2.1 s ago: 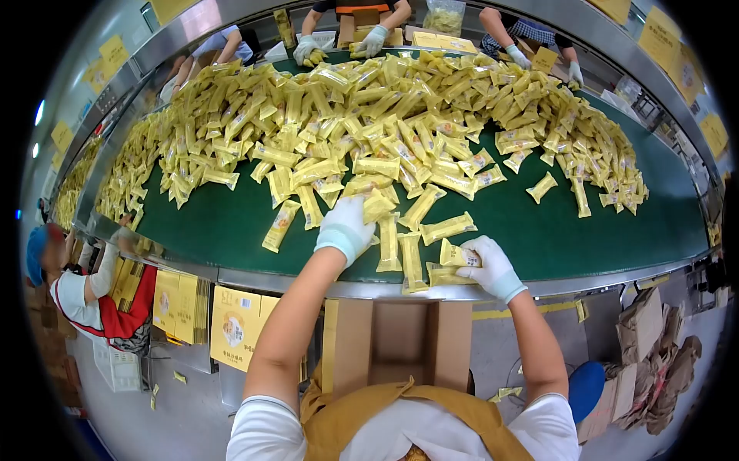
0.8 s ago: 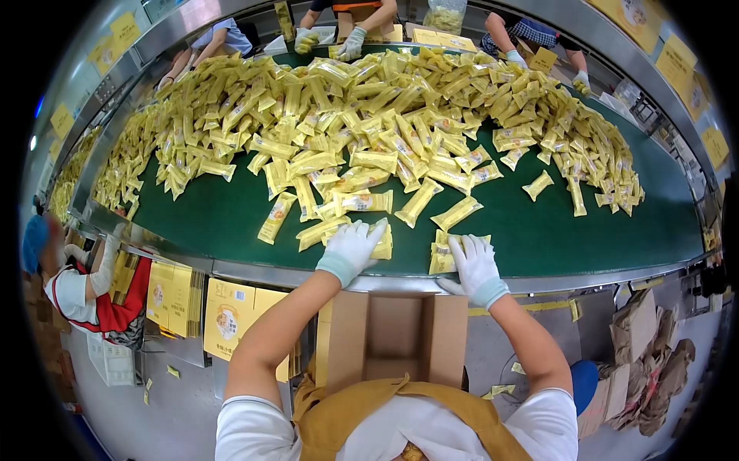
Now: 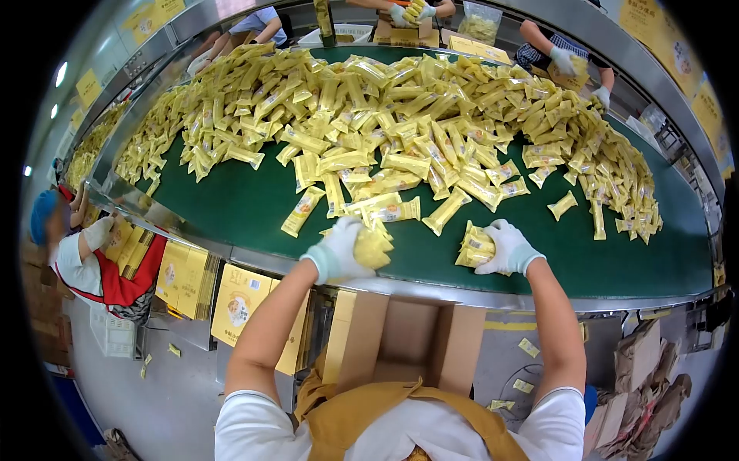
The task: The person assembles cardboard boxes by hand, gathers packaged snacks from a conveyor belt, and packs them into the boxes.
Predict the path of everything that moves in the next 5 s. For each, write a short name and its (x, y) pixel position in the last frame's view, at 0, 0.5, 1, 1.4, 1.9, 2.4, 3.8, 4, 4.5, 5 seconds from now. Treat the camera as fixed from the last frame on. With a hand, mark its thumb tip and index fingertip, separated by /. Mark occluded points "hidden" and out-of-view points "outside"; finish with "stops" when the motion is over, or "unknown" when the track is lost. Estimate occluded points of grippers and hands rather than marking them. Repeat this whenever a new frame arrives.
bunch of yellow snack packets: (368, 245) (362, 252) (335, 257) (434, 335) (420, 324) hidden hidden hidden hidden hidden
bunch of yellow snack packets: (476, 247) (476, 260) (445, 331) (391, 372) (390, 371) hidden hidden hidden hidden hidden
bunch of yellow snack packets: hidden hidden hidden hidden hidden hidden (387, 232) (377, 259) (425, 243) (400, 250)
bunch of yellow snack packets: hidden hidden hidden hidden hidden hidden (445, 262) (450, 269) (494, 227) (496, 256)
left hand: (370, 272)/(363, 226) (364, 283)/(360, 229) (318, 256)/(343, 226) (425, 355)/(446, 304) (424, 342)/(431, 306) (409, 196)/(388, 163) (379, 250)/(385, 228) (372, 274)/(375, 250) (414, 246)/(424, 233) (396, 277)/(403, 223)
right hand: (479, 274)/(482, 237) (474, 285)/(485, 237) (455, 352)/(453, 285) (394, 390)/(384, 361) (390, 392)/(402, 367) (457, 180)/(463, 170) (453, 275)/(450, 247) (458, 281)/(457, 262) (502, 241)/(507, 227) (496, 283)/(512, 241)

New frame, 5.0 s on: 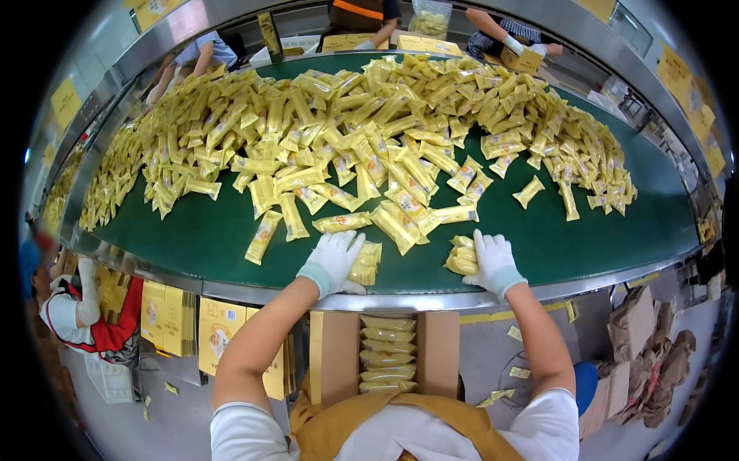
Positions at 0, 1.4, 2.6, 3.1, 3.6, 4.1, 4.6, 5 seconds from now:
bunch of yellow snack packets: (363, 264) (352, 249) (404, 342) hidden hidden hidden hidden hidden
bunch of yellow snack packets: (463, 256) (465, 250) (378, 395) hidden hidden hidden hidden hidden
bunch of yellow snack packets: hidden hidden hidden hidden (306, 239) (321, 249) (332, 237) (341, 250)
bunch of yellow snack packets: hidden hidden (397, 243) (397, 243) (407, 243) (427, 245) (415, 224) (410, 246)
left hand: (363, 292)/(361, 237) (362, 276)/(339, 219) (397, 346)/(414, 314) (337, 303)/(342, 296) (329, 253)/(318, 221) (316, 267)/(309, 245) (325, 251)/(312, 237) (341, 269)/(326, 237)
right hand: (467, 282)/(478, 237) (458, 277)/(483, 222) (388, 412)/(384, 372) (415, 288)/(415, 286) (416, 271)/(406, 239) (442, 262)/(441, 239) (426, 240)/(433, 227) (412, 271)/(426, 224)

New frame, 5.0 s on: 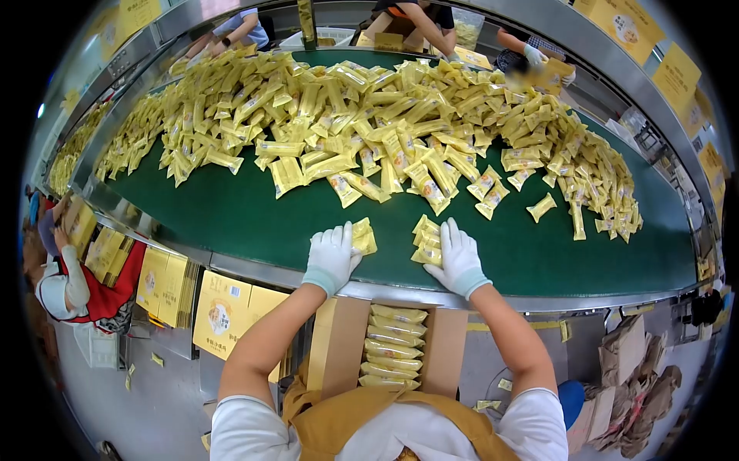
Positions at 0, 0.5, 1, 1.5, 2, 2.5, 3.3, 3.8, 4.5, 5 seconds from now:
yellow cardboard box: (394, 347) (394, 347) (394, 347) (395, 348) (398, 364) (420, 271) hidden hidden hidden hidden
bunch of yellow snack packets: (360, 239) (351, 239) (417, 333) (402, 332) hidden hidden hidden hidden hidden hidden
bunch of yellow snack packets: (428, 242) (457, 250) (374, 381) hidden hidden hidden hidden hidden hidden hidden
heap of yellow snack packets: hidden hidden hidden hidden hidden hidden (438, 119) (415, 148) (410, 200) (400, 209)
left hand: (358, 257)/(347, 223) (350, 258)/(335, 226) (397, 353)/(410, 305) (409, 398)/(409, 340) (343, 352)/(346, 333) (386, 319)/(378, 290) outside (404, 124)/(385, 111) (394, 187)/(390, 161) (316, 304)/(312, 298)
right hand: (427, 267)/(446, 223) (446, 280)/(474, 229) (388, 378)/(377, 357) (430, 343)/(443, 327) (442, 340)/(438, 329) (498, 292)/(498, 297) (509, 4)/outside (435, 135)/(447, 131) (427, 196)/(441, 183) (463, 315)/(471, 306)

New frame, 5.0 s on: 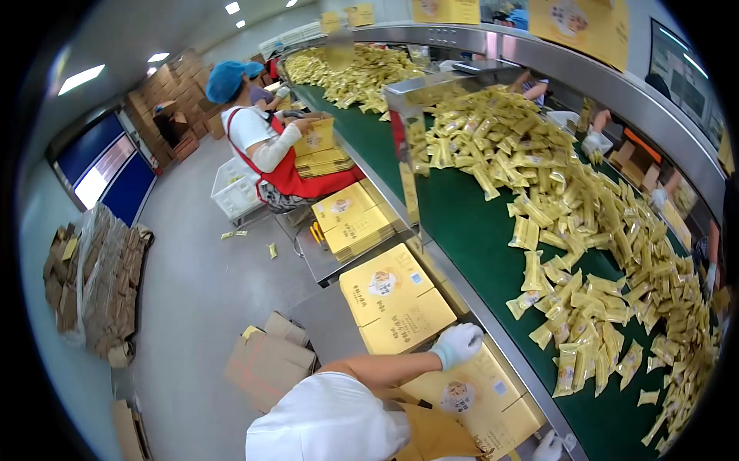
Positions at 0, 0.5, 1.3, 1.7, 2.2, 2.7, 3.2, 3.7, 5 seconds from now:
yellow cardboard box: (476, 403) (486, 407) (513, 446) (514, 447) (490, 423) (491, 425) (526, 420) (505, 428) (506, 409)
left hand: (480, 342)/(479, 335) (488, 357)/(475, 338) (458, 451)/(465, 460) (455, 449)/(474, 448) (473, 432)/(477, 424) (466, 454)/(528, 429) (508, 403)/(535, 369) (478, 397)/(481, 405) (541, 357)/(559, 346)
right hand: (547, 433)/(555, 432) (541, 436)/(545, 428) outside/(569, 456) outside/(565, 452) (485, 456)/(512, 445) (504, 441)/(561, 430) (548, 449)/(565, 441) outside/(568, 445) (560, 392)/(592, 377)

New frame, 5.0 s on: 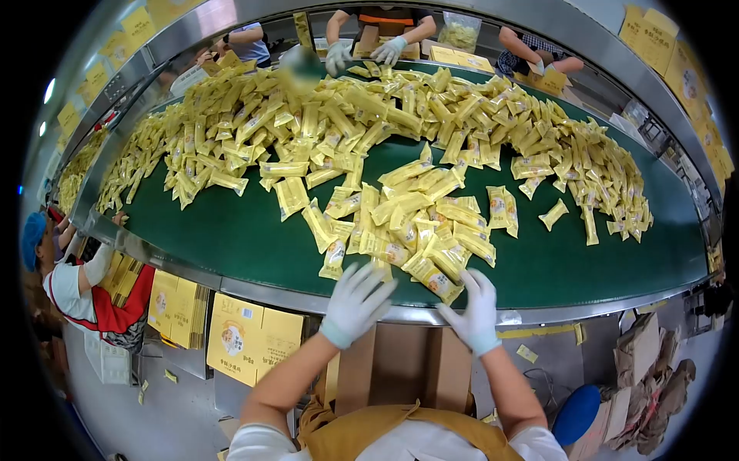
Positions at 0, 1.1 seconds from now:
bunch of yellow snack packets: (439, 272) (470, 289)
right hand: (444, 306)/(463, 271) (463, 312)/(466, 286)

